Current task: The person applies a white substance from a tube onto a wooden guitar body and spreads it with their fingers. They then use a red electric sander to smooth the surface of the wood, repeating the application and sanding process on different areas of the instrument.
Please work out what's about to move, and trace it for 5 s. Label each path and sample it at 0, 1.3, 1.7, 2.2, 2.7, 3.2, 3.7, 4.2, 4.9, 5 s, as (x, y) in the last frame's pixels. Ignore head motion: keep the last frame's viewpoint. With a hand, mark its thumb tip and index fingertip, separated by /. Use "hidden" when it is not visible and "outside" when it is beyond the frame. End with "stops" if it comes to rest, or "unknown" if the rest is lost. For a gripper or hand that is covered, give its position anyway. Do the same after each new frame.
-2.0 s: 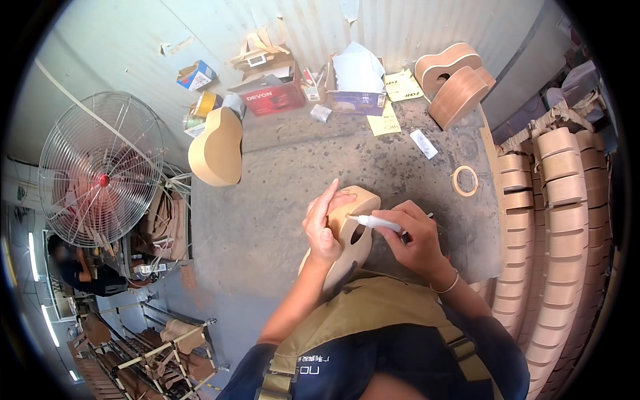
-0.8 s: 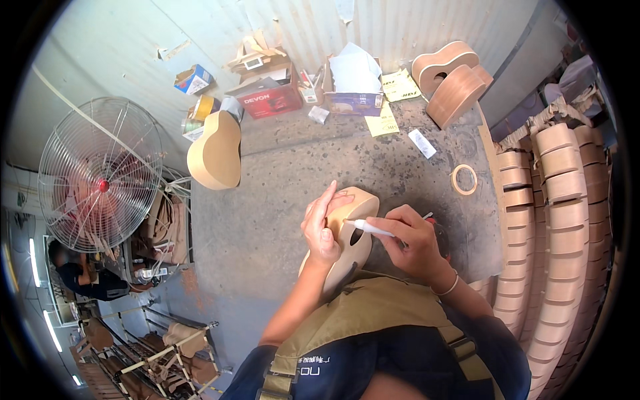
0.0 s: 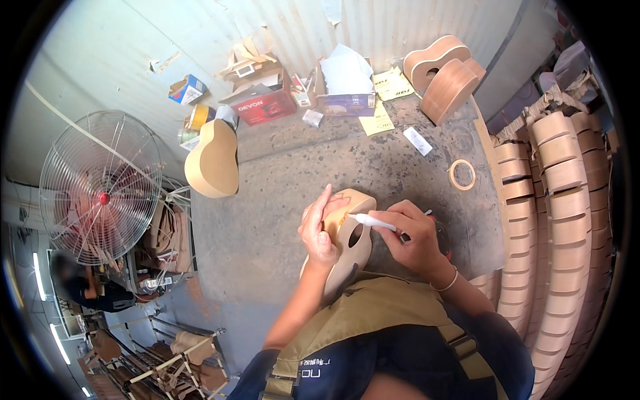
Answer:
pale wooden ukulele body: (344, 240) (345, 240) (345, 243) (334, 252) (333, 248) (339, 243) (342, 242) (327, 243) (317, 243) (316, 244)
small white glue bottle: (374, 221) (389, 215) (404, 206) (375, 238) (415, 192) (415, 167) (418, 160) (405, 156) (395, 153) (392, 154)
left hand: (324, 230)/(327, 186) (324, 229)/(325, 187) (319, 231)/(321, 188) (292, 251)/(303, 204) (287, 247)/(300, 207) (300, 241)/(306, 203) (331, 233)/(312, 202) (329, 240)/(283, 211) (311, 234)/(271, 209) (310, 233)/(270, 210)
right hand: (382, 228)/(374, 214) (384, 224)/(381, 210) (392, 213)/(394, 205) (370, 234)/(374, 228) (401, 194)/(412, 189) (400, 176)/(399, 166) (421, 163)/(412, 153) (398, 165)/(403, 148) (395, 159)/(397, 153) (394, 160)/(395, 154)

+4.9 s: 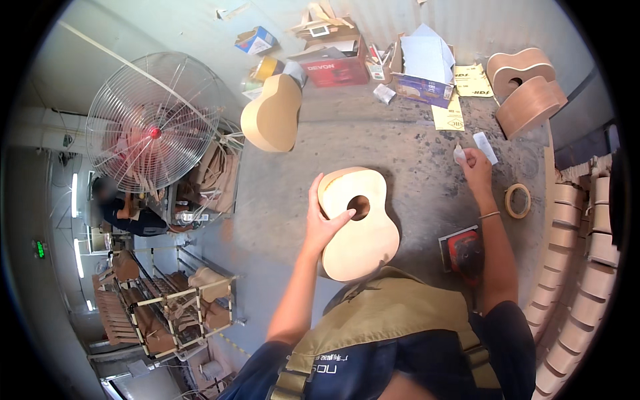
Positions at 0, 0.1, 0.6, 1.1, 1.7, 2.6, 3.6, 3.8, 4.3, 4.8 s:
pale wooden ukulele body: (357, 222) (356, 222) (356, 222) (357, 232) (384, 230) (380, 241) (380, 241) (380, 241) (381, 231) (380, 230)
flat white sanding block: (485, 148) (485, 148) (485, 148) (483, 145) (466, 175) (431, 190) (429, 202) (429, 203) (429, 187) (409, 179)
left hand: (354, 212)/(321, 175) (353, 211)/(320, 176) (352, 209)/(321, 175) (363, 222)/(333, 178) (412, 200)/(399, 163) (410, 187)/(414, 179) (415, 192)/(414, 197) (416, 194)/(413, 198) (394, 221)/(375, 173) (392, 218)/(375, 172)
right hand: (458, 160)/(462, 154) (457, 160)/(460, 154) (459, 172)/(460, 158) (484, 149)/(491, 141) (466, 174)/(464, 169) (429, 205)/(450, 178) (444, 201)/(422, 205) (447, 197)/(424, 194) (429, 195)/(423, 179) (404, 197)/(406, 176)

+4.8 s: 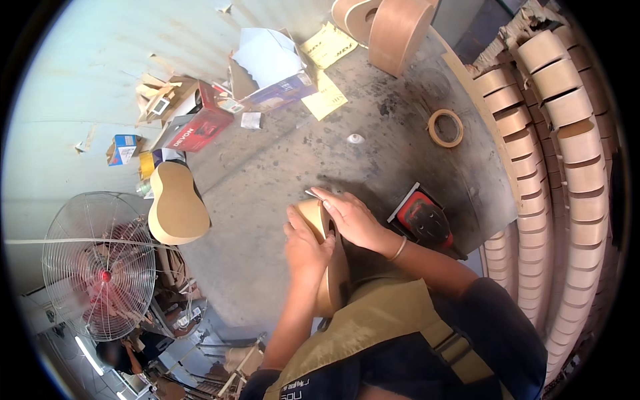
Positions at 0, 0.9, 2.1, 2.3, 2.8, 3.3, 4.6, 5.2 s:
pale wooden ukulele body: (325, 256) (325, 256) (322, 260) (322, 258) (323, 258) (317, 285) (333, 276) (331, 267)
flat white sanding block: (317, 196) (328, 190) (342, 192) (335, 186) (348, 219) (320, 316) (310, 348) (313, 367)
left hand: (330, 235)/(286, 206) (329, 238)/(286, 210) (323, 238)/(284, 210) (324, 238)/(282, 210) (323, 238)/(286, 210) (309, 273)/(261, 247) (344, 232)/(298, 219) (326, 230)/(285, 216)
right hand: (328, 210)/(317, 189) (332, 207)/(316, 193) (331, 217)/(313, 198) (335, 215)/(316, 198) (333, 235)/(314, 220) (342, 225)/(323, 209) (352, 239)/(326, 227) (331, 239)/(305, 227)

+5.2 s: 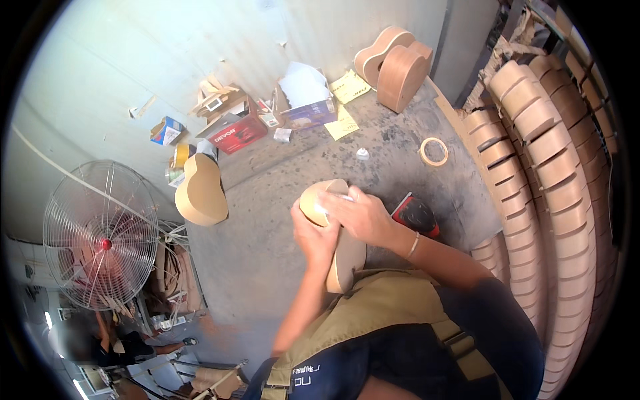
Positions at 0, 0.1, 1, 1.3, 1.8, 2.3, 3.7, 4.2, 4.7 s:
pale wooden ukulele body: (336, 236) (336, 238) (333, 239) (328, 239) (322, 240) (321, 240) (327, 238) stops
small white glue bottle: (362, 154) (362, 154) (362, 154) (362, 154) (362, 154) (366, 148) (315, 214) stops
flat white sanding block: (335, 198) (332, 185) (359, 182) (352, 190) (358, 185) (392, 175) stops
left hand: (334, 212)/(303, 198) (333, 210)/(303, 198) (327, 218)/(295, 203) (324, 220)/(291, 205) (308, 229)/(278, 212) (310, 233)/(292, 225) (328, 223)/(273, 218) stops
right hand: (338, 213)/(320, 196) (337, 206)/(321, 187) (326, 214)/(305, 204) (321, 226)/(302, 215) (349, 199)/(351, 188) (362, 145)/(378, 136) (338, 219)/(326, 207) stops

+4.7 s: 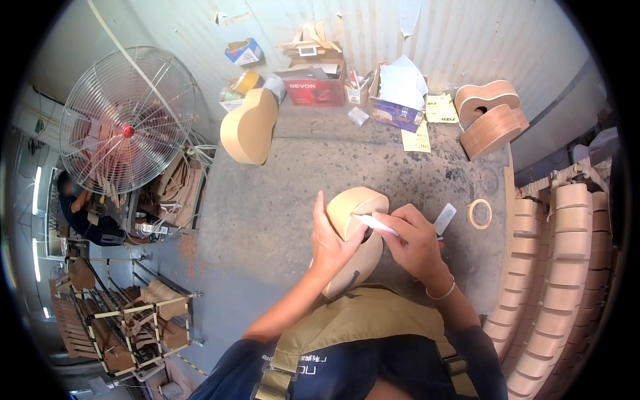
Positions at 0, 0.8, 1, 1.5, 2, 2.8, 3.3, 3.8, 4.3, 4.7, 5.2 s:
pale wooden ukulele body: (356, 239) (355, 239) (355, 238) (355, 240) (353, 240) (345, 239) (335, 232) (336, 234) (346, 235) (361, 232) (359, 235)
small white glue bottle: (376, 223) (383, 221) (388, 218) (389, 218) (389, 218) (427, 176) (426, 181) stops
left hand: (364, 227)/(317, 193) (364, 229)/(316, 193) (364, 229)/(317, 194) (362, 228)/(315, 193) (360, 229)/(313, 194) (346, 222)/(303, 191) (326, 204)/(299, 189) (316, 206)/(312, 197) (347, 226)/(327, 210) (366, 273)/(339, 233) (358, 279)/(330, 239)
right hand: (383, 231)/(378, 214) (382, 229)/(383, 212) (386, 225)/(388, 209) (384, 226)/(386, 211) (386, 228)/(386, 212) (423, 178)/(427, 169) (423, 184)/(427, 177) (420, 187)/(426, 176) (411, 213)/(421, 190) (371, 249)/(383, 218) (366, 258)/(377, 225)

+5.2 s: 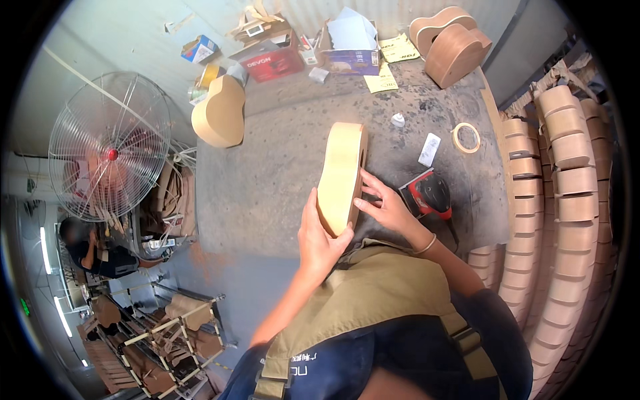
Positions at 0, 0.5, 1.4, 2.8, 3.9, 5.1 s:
pale wooden ukulele body: (342, 180) (350, 191) (320, 178) (325, 153) (324, 155) (307, 161)
left hand: (351, 224)/(312, 190) (315, 202)/(309, 182) (307, 203)/(311, 175) (338, 188)/(338, 158) (337, 187)/(338, 162) (295, 179)/(283, 149)
right hand: (355, 203)/(360, 169) (348, 197)/(359, 170) (326, 191)/(331, 166) (319, 64)/(320, 63) (313, 61)/(317, 59) (305, 159)/(298, 156)

